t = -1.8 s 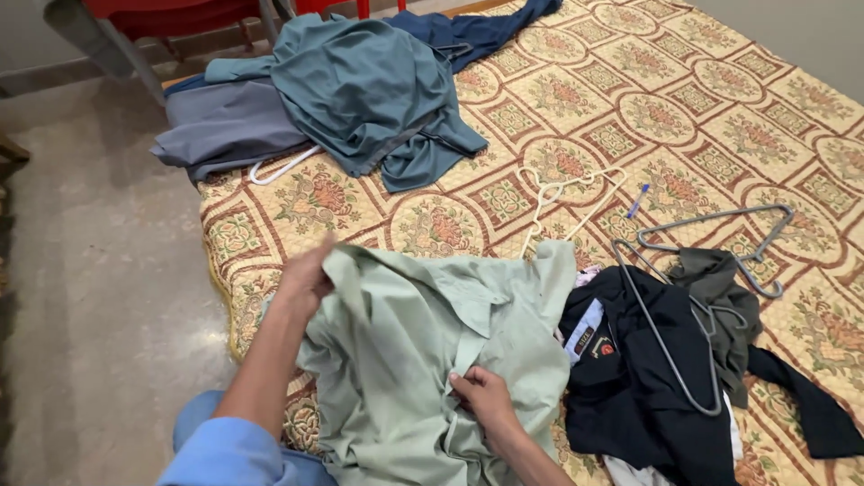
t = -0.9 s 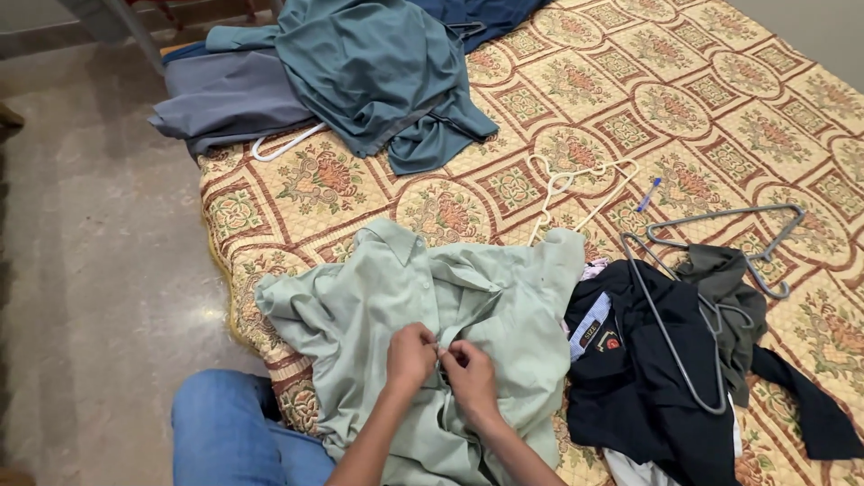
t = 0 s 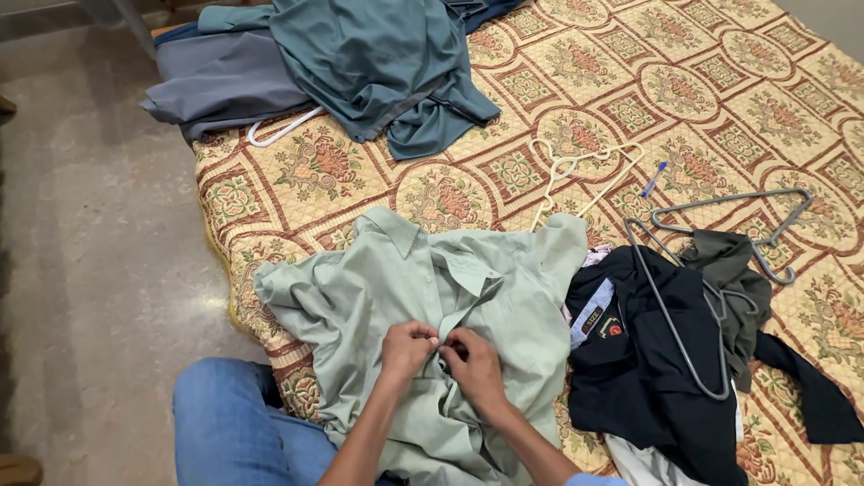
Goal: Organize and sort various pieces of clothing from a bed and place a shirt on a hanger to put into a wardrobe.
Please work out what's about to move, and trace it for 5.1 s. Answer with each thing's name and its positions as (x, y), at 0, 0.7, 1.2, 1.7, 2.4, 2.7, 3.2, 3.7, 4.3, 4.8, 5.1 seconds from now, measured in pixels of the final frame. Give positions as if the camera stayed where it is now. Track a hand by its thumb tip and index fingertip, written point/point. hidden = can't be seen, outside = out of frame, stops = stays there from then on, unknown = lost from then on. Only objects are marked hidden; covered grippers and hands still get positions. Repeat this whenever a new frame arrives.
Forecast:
light green button-up shirt: (435, 354) (432, 353) (428, 353) (430, 350) (425, 365) (432, 350) (425, 329) (423, 338) (414, 327) (429, 323) (430, 326)
left hand: (435, 339)/(435, 334) (426, 343)/(428, 338) (417, 341)/(413, 331) (396, 368)/(403, 365) (455, 301)/(432, 312) (450, 287)/(441, 303) (357, 269)/(354, 248) (347, 272)/(355, 262) (351, 268)/(352, 269) (411, 290)/(414, 283) (408, 307)/(415, 300)
right hand: (446, 346)/(447, 341) (437, 349)/(444, 347) (447, 337)/(441, 346) (473, 357)/(472, 350) (454, 354)/(462, 353) (464, 341)/(492, 300) (496, 282)/(499, 280) (507, 279)/(513, 264) (481, 281)/(484, 281) (457, 283)/(457, 282) (441, 304)/(443, 297)

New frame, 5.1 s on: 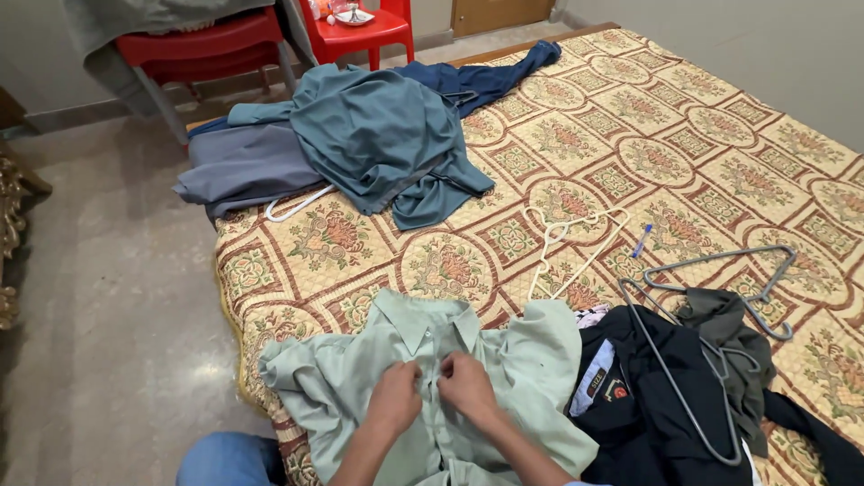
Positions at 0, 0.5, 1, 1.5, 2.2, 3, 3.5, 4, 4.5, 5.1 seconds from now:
light green button-up shirt: (432, 402) (431, 408) (431, 416) stops
left hand: (410, 384)/(416, 376) (421, 381)/(418, 372) (425, 382)/(423, 381) (427, 385)/(425, 381) (424, 387)/(424, 380) (419, 385)/(424, 379) (424, 382)/(425, 379) (424, 381)/(424, 377) (424, 386)/(423, 383) (426, 392)/(417, 381)
right hand: (442, 378)/(443, 370) (443, 383)/(448, 377) (436, 386)/(438, 379) (439, 385)/(440, 379) (431, 394)/(435, 384) (425, 387)/(432, 382) (433, 386)/(432, 387) (432, 386)/(433, 387) (432, 394)/(435, 387) (434, 396)/(434, 394)

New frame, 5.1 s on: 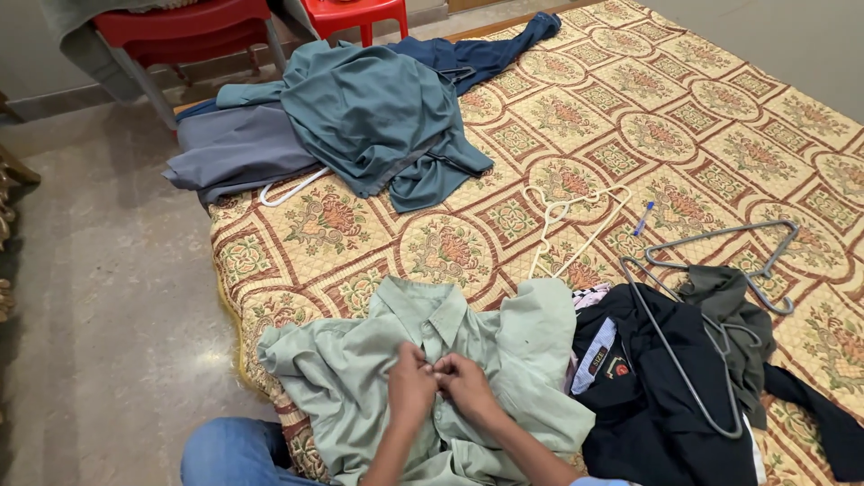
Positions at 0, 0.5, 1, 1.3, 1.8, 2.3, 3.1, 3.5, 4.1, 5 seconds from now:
light green button-up shirt: (432, 394) (423, 393) (428, 390) (428, 380) (428, 374) (457, 375) (457, 375) (457, 375) (420, 377) (408, 380)
gray plastic hanger: (694, 343) (694, 343) (694, 343) (694, 343) (694, 343) (694, 343) (670, 313) (442, 303) (435, 308) (461, 305)
left hand: (429, 371)/(420, 360) (406, 382)/(405, 361) (415, 346)/(413, 341) (422, 332)/(427, 319) (428, 333)/(428, 320) (450, 315)/(450, 298) (525, 342)/(521, 323) (411, 322)/(405, 321) (382, 307)/(376, 298) (359, 287)/(352, 290)
right hand: (437, 376)/(437, 373) (414, 354)/(430, 338) (438, 336)/(440, 325) (442, 334)/(442, 328) (440, 324)/(441, 319) (477, 320)/(480, 310) (662, 349)/(667, 337) (491, 341)/(496, 329) (476, 324)/(481, 327) (522, 308)/(515, 310)

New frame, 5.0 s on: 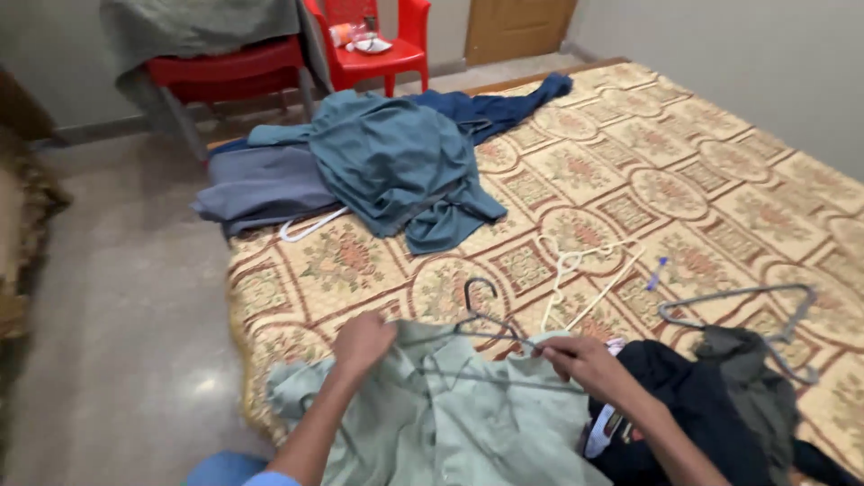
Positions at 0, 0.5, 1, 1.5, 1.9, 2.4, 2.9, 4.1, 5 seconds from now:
light green button-up shirt: (439, 418) (453, 458) (436, 477) (383, 432) (427, 436) (438, 423) (425, 351) (449, 447) outside
gray plastic hanger: (486, 348) (495, 350) (426, 365) (400, 369) (404, 331) (406, 323) (430, 268) (459, 382) (459, 382)
left hand: (391, 328)/(383, 330) (394, 322)/(388, 314) (410, 326)/(403, 315) (385, 327)/(380, 321) (382, 310)/(373, 308) (373, 300)/(380, 296) (418, 260)/(418, 252) (408, 449)/(416, 447) (432, 423)/(431, 401)
right hand: (545, 353)/(538, 355) (560, 344)/(551, 356) (501, 354)/(492, 356) (435, 380)/(434, 370) (527, 354)/(522, 359) (523, 330)/(521, 339) (476, 282)/(509, 254) (489, 433)/(480, 426) (444, 404)/(468, 407)

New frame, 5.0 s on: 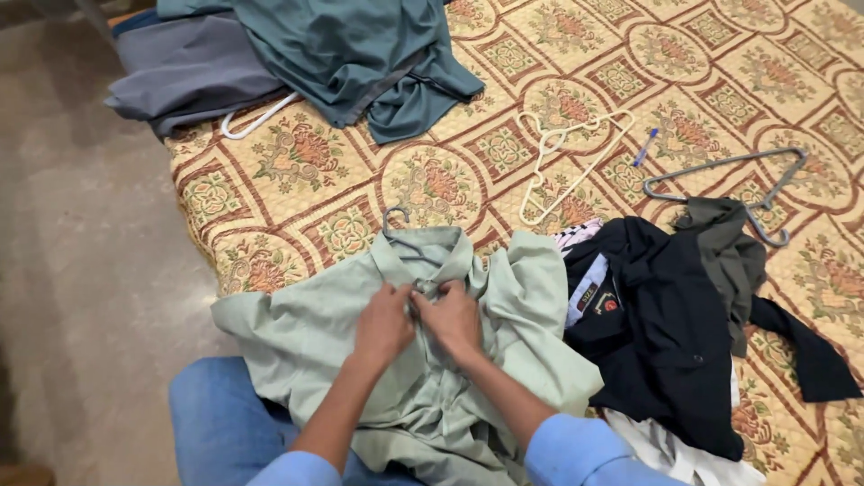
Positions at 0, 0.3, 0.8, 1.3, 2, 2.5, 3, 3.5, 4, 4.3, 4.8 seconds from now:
light green button-up shirt: (419, 364) (422, 342) (427, 344) (434, 354) (428, 354) (422, 366) stops
left hand: (407, 311)/(405, 290) (405, 313)/(404, 305) (431, 291)/(423, 285) (448, 294)/(440, 300) (428, 304)/(424, 300) (423, 309)/(421, 298) (426, 302)/(424, 303) (421, 305)/(423, 307) (423, 303)/(423, 306) (421, 300)/(421, 301) (422, 310)/(414, 306)
right hand: (418, 292)/(443, 293) (449, 303)/(452, 303) (452, 307)/(454, 303) (447, 309)/(462, 301) (444, 308)/(449, 304) (441, 317)/(443, 310) (434, 309)/(436, 305) (438, 306)/(430, 306) (426, 312)/(430, 307) stops

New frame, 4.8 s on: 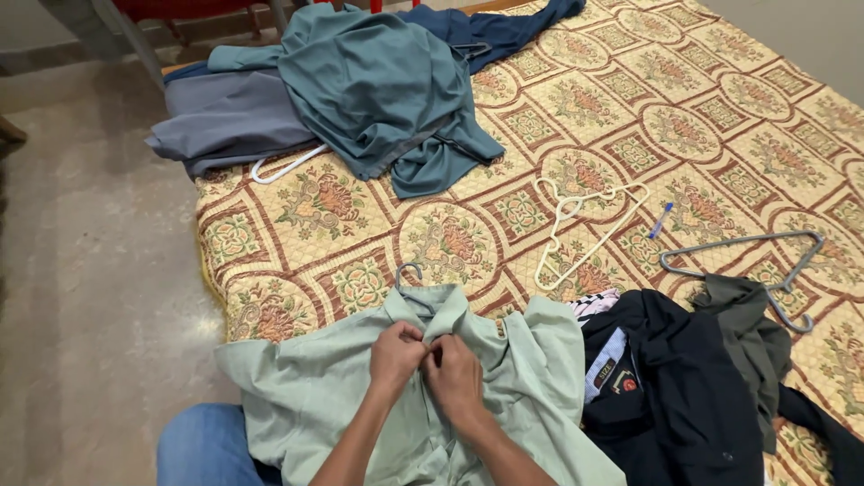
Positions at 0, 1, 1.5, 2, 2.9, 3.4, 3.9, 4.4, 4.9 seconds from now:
light green button-up shirt: (424, 398) (424, 397) (434, 397) (435, 401) (430, 397) (415, 368) (354, 336) (281, 190) outside
gray plastic hanger: (423, 312) (423, 312) (423, 312) (423, 312) (423, 312) (415, 313) (344, 268) (288, 40) outside
left hand: (426, 343)/(418, 337) (424, 336)/(408, 335) (427, 341)/(414, 330) (429, 330)/(415, 323) (420, 334)/(407, 324) (336, 315)/(326, 301) (254, 263)/(259, 255) (210, 93)/(217, 91) outside
right hand: (427, 350)/(435, 348) (434, 350)/(438, 344) (444, 339)/(444, 343) (436, 338)/(445, 335) (426, 334)/(427, 346) (468, 286)/(475, 281) (375, 269)/(399, 241) (374, 108)/(379, 109) outside

